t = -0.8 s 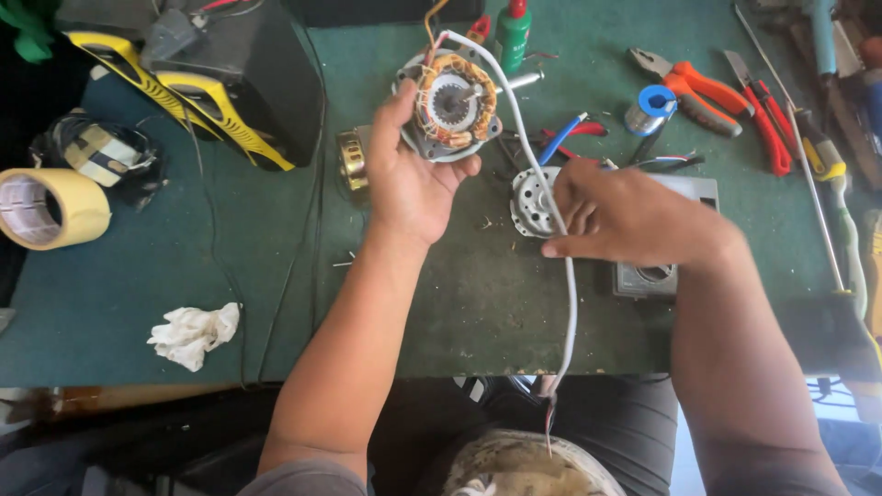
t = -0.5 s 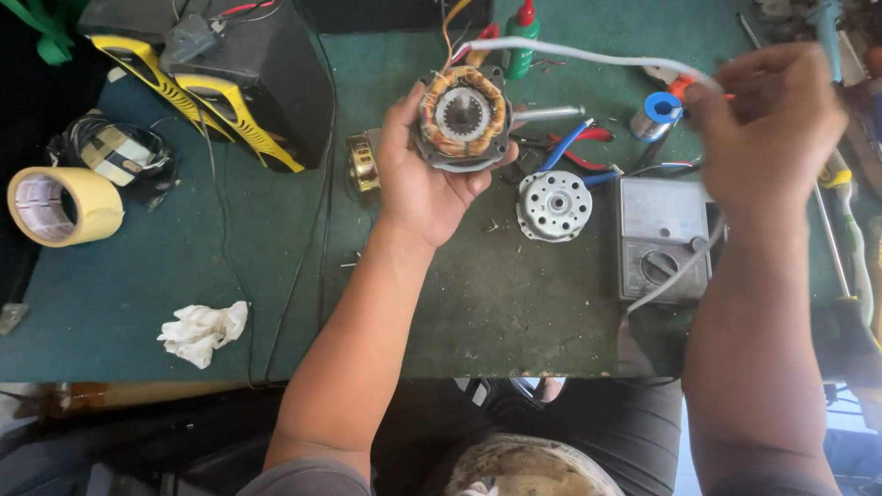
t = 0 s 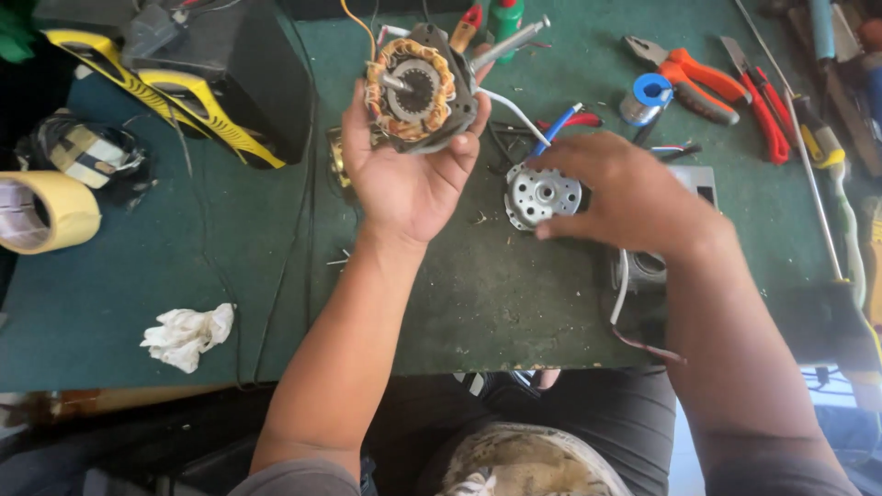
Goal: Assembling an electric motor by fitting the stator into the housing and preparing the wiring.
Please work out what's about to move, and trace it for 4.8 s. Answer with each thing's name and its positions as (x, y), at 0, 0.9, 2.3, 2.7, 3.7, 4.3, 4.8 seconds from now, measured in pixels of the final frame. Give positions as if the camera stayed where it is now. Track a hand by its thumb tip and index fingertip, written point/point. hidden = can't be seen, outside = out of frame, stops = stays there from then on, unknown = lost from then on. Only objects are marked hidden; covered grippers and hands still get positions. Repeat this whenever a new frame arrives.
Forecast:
motor stator assembly with copper windings and wires: (418, 92) (462, 112) (505, 133) (511, 135) (522, 151) (526, 152) (542, 172)
round silver perforated motor end cover: (543, 196) (606, 111) (566, 138) (574, 142) (584, 162) (580, 165) (598, 195)
left hand: (364, 93)/(435, 54) (478, 128)/(396, 38) (537, 173)/(466, 83) (544, 183)/(479, 87) (550, 214)/(530, 132) (545, 207)/(541, 117) (567, 206)/(572, 121)
right hand: (542, 228)/(533, 164) (625, 182)/(634, 43) (558, 212)/(577, 81) (559, 216)/(579, 93) (555, 218)/(583, 121) (537, 228)/(589, 114) (573, 178)/(588, 141)

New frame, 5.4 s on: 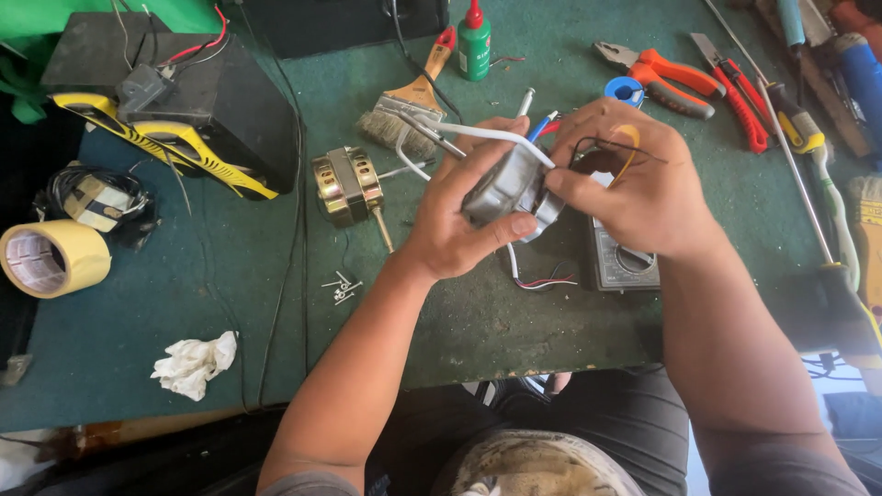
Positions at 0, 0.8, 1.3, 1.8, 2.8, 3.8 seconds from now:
motor stator assembly with copper windings and wires: (504, 186) (508, 187) (505, 200) (506, 188) (458, 160) (465, 181)
round silver perforated motor end cover: (547, 208) (548, 216) (534, 233) (533, 217) (503, 167) (519, 179)
left hand: (529, 218)/(521, 138) (533, 218)/(525, 129) (514, 214)/(530, 129) (512, 198)/(522, 133) (508, 198)/(459, 114) (527, 217)/(465, 134)
right hand: (549, 172)/(557, 171) (555, 190)/(563, 181) (562, 247)/(558, 197) (544, 237)/(557, 184) (499, 215)/(522, 121) (499, 215)/(518, 138)

